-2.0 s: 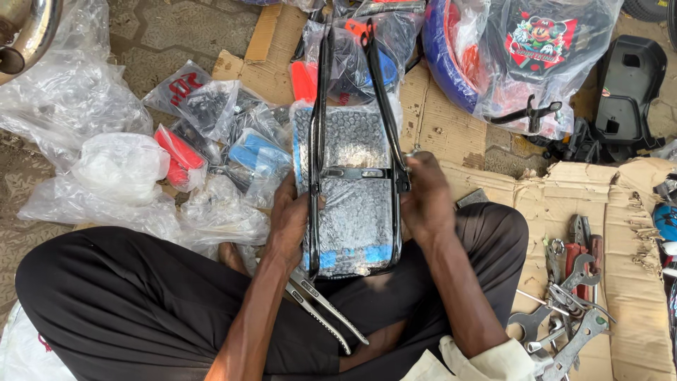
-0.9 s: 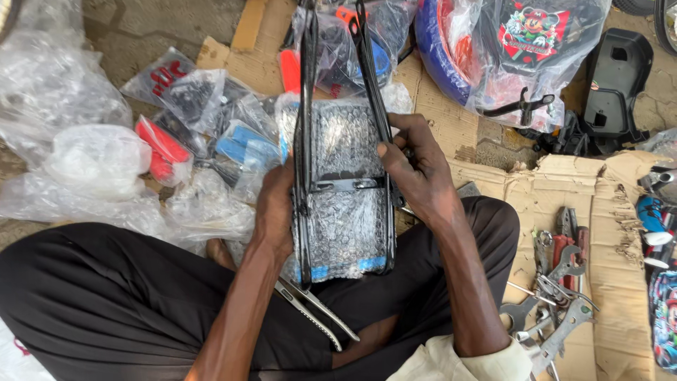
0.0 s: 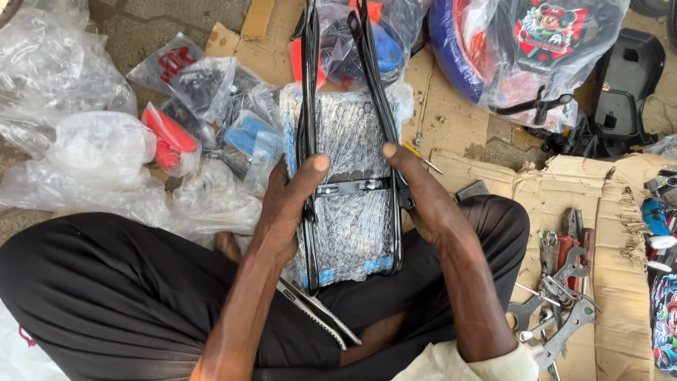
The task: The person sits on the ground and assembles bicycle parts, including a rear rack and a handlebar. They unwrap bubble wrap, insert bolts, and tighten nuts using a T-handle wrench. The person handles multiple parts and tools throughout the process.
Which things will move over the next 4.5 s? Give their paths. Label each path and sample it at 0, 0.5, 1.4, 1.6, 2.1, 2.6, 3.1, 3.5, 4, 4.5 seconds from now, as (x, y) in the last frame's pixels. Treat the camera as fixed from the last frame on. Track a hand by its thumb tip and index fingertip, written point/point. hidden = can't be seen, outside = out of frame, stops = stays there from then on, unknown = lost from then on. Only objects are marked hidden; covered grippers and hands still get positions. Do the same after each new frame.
black rear rack with bubble-wrapped blue seat: (347, 184) (328, 177) (312, 160) (312, 157) (311, 156) (313, 155) (288, 167) (254, 162) (314, 158) (327, 165)
small silver nut: hidden hidden (303, 174) (302, 173) (301, 174) (301, 176) (274, 175) (234, 176) (296, 165) (312, 171)
small silver nut: hidden hidden hidden hidden hidden hidden hidden hidden (402, 127) (352, 159)
left hand: (320, 163)/(309, 147) (296, 150)/(311, 145) (286, 143)/(298, 148) (286, 147)/(295, 148) (286, 147)/(294, 145) (284, 147)/(293, 147) (238, 147)/(254, 141) (182, 142)/(194, 128) (271, 136)/(291, 132) (292, 141)/(306, 137)
right hand: (393, 151)/(393, 152) (404, 150)/(388, 149) (303, 184)/(300, 163) (305, 182)/(302, 165) (300, 189)/(310, 173) (303, 180)/(308, 174) (324, 226)/(324, 210) (401, 143)/(388, 130) (404, 132)/(403, 121) (363, 166)/(356, 149)

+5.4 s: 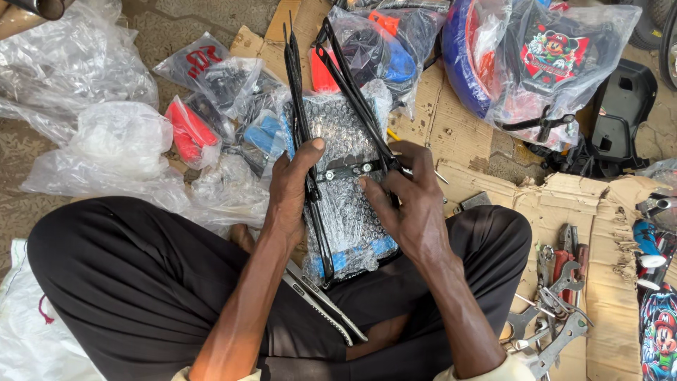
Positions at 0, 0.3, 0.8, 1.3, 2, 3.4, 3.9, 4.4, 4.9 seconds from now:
black rear rack with bubble-wrapped blue seat: (345, 171) (344, 170) (344, 175) (344, 178) (333, 180) (342, 167) (346, 163) (275, 53) (294, 52)
small silver nut: (329, 175) (330, 175) (332, 178) (331, 179) (314, 188) (332, 185) (295, 142) (237, 77) (276, 78)
small silver nut: (367, 167) (368, 167) hidden hidden (359, 180) hidden hidden (308, 39) (324, 60)
left hand: (318, 146)/(327, 143) (318, 147)/(319, 144) (320, 149)/(327, 151) (321, 150)/(331, 154) (293, 158)/(314, 153) (318, 154)/(308, 149) (313, 153)/(314, 157) (161, 50)/(184, 45) (260, 58)/(253, 28)
right hand: (363, 185)/(385, 193) (367, 182)/(387, 186) (369, 171)/(365, 162) (360, 172)/(373, 165) (370, 215)/(394, 173) (334, 187)/(334, 181) (332, 182)/(339, 179) (424, 198)/(407, 185) (400, 203)/(406, 196)

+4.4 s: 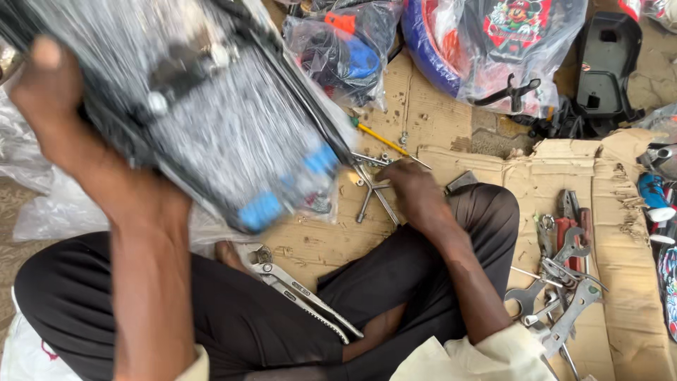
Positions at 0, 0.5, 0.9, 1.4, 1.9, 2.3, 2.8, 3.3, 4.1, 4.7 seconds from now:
black rear rack with bubble-wrapped blue seat: (190, 74) (223, 67) (221, 70) (224, 68) (231, 70) (235, 61) (269, 66) (279, 68) (288, 68) (280, 77)
Y-shaped socket wrench: (372, 186) (366, 186) (309, 172) (209, 162) (155, 187) (179, 175) (234, 171) (235, 175) (267, 169) (264, 172)
small silver nut: (157, 103) (211, 95) (210, 101) hidden hidden hidden hidden hidden hidden hidden
small silver nut: (220, 55) (255, 70) (249, 74) (255, 78) hidden hidden hidden hidden hidden hidden
left hand: (66, 92)/(98, 82) (186, 80)/(183, 52) (185, 82)/(175, 47) (197, 85)/(172, 52) (238, 117)/(146, 50) (260, 123)/(156, 75) (272, 130)/(189, 77) (279, 129)/(203, 72) (281, 126)/(219, 75) (283, 131)/(208, 77)
right hand: (397, 186)/(378, 176) (375, 195)/(381, 187) (348, 169)/(348, 153) (298, 144)/(289, 140) (275, 160)/(254, 136) (281, 135)/(288, 135) (306, 136)/(326, 178) (304, 178)/(342, 151) (342, 129)/(330, 156) (310, 154)/(315, 166)

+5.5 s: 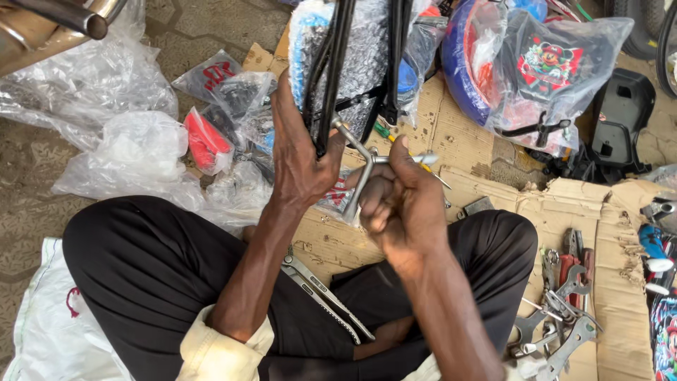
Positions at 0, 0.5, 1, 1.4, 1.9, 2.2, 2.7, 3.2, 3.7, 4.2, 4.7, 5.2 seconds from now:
black rear rack with bubble-wrapped blue seat: (351, 79) (316, 66) (328, 64) (335, 70) (340, 72) (334, 70) (340, 74) (351, 75) (349, 74) (355, 73) (337, 64) (330, 57)
Y-shaped socket wrench: (372, 159) (340, 157) (399, 143) (397, 138) (399, 136) (393, 133) (404, 139) (409, 144) (416, 171) (417, 136) (408, 118) (402, 111)
left hand: (337, 125)/(285, 67) (317, 114)/(245, 70) (321, 105)/(270, 64) (324, 112)/(276, 67) (326, 114)/(279, 70) (327, 113)/(281, 71) (327, 118)/(280, 76) (333, 120)/(288, 76) (335, 118)/(289, 75) (336, 119)/(293, 76) (327, 108)/(280, 65) (321, 103)/(264, 62)
right hand: (374, 148)/(361, 155) (338, 195)/(363, 139) (390, 146)/(396, 131) (395, 142)/(398, 124) (398, 141)/(401, 130) (395, 142)/(394, 117) (394, 142)/(402, 124) (412, 133)/(430, 130) (420, 169)/(425, 162) (421, 134)/(429, 128) (413, 120)/(416, 99) (403, 110)/(406, 120)

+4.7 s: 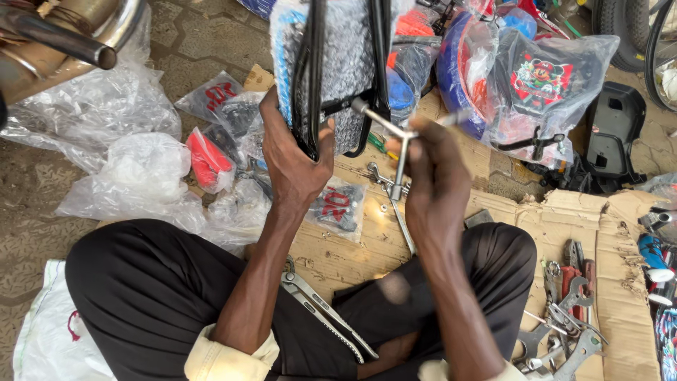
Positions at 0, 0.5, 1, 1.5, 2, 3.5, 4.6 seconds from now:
black rear rack with bubble-wrapped blue seat: (338, 83) (332, 76) (331, 75) (345, 79) (335, 73) (354, 83) (353, 92)
Y-shaped socket wrench: (407, 135) (402, 128) (391, 134) (399, 141) (397, 137) (405, 148) (406, 156)
left hand: (328, 125)/(283, 83) (322, 120)/(268, 80) (322, 118)/(269, 79) (331, 126)/(280, 79) (325, 120)/(273, 78) (338, 132)/(294, 87) (340, 130)/(295, 87)
right hand: (412, 138)/(415, 118) (402, 127)/(405, 137) (393, 141)/(403, 129) (405, 126)/(435, 142) (400, 167)/(425, 104) (426, 124)/(388, 162) (423, 138)/(402, 162)

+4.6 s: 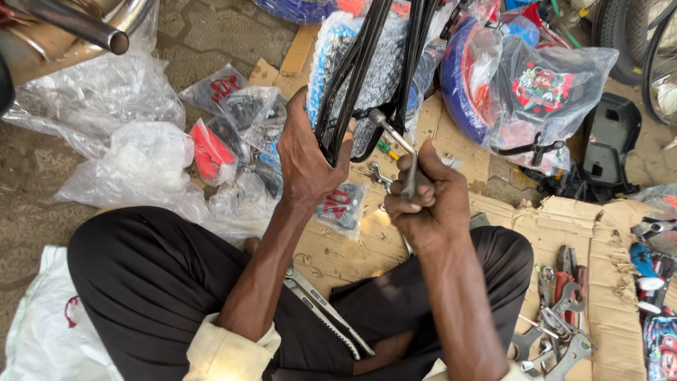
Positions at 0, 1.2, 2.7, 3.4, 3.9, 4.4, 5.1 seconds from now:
Y-shaped socket wrench: (415, 155) (384, 154) (413, 149) (408, 153) (401, 165) (406, 151) (398, 161)
left hand: (350, 127)/(308, 82) (349, 114)/(304, 71) (348, 122)/(315, 90) (349, 125)/(318, 98) (348, 128)/(317, 107) (345, 124)/(311, 97) (347, 127)/(313, 115)
right hand: (432, 138)/(411, 161) (380, 155)/(363, 119) (391, 142)/(406, 137) (395, 144)/(408, 147) (392, 137)/(387, 143) (383, 141)/(406, 151) (389, 136)/(384, 151)

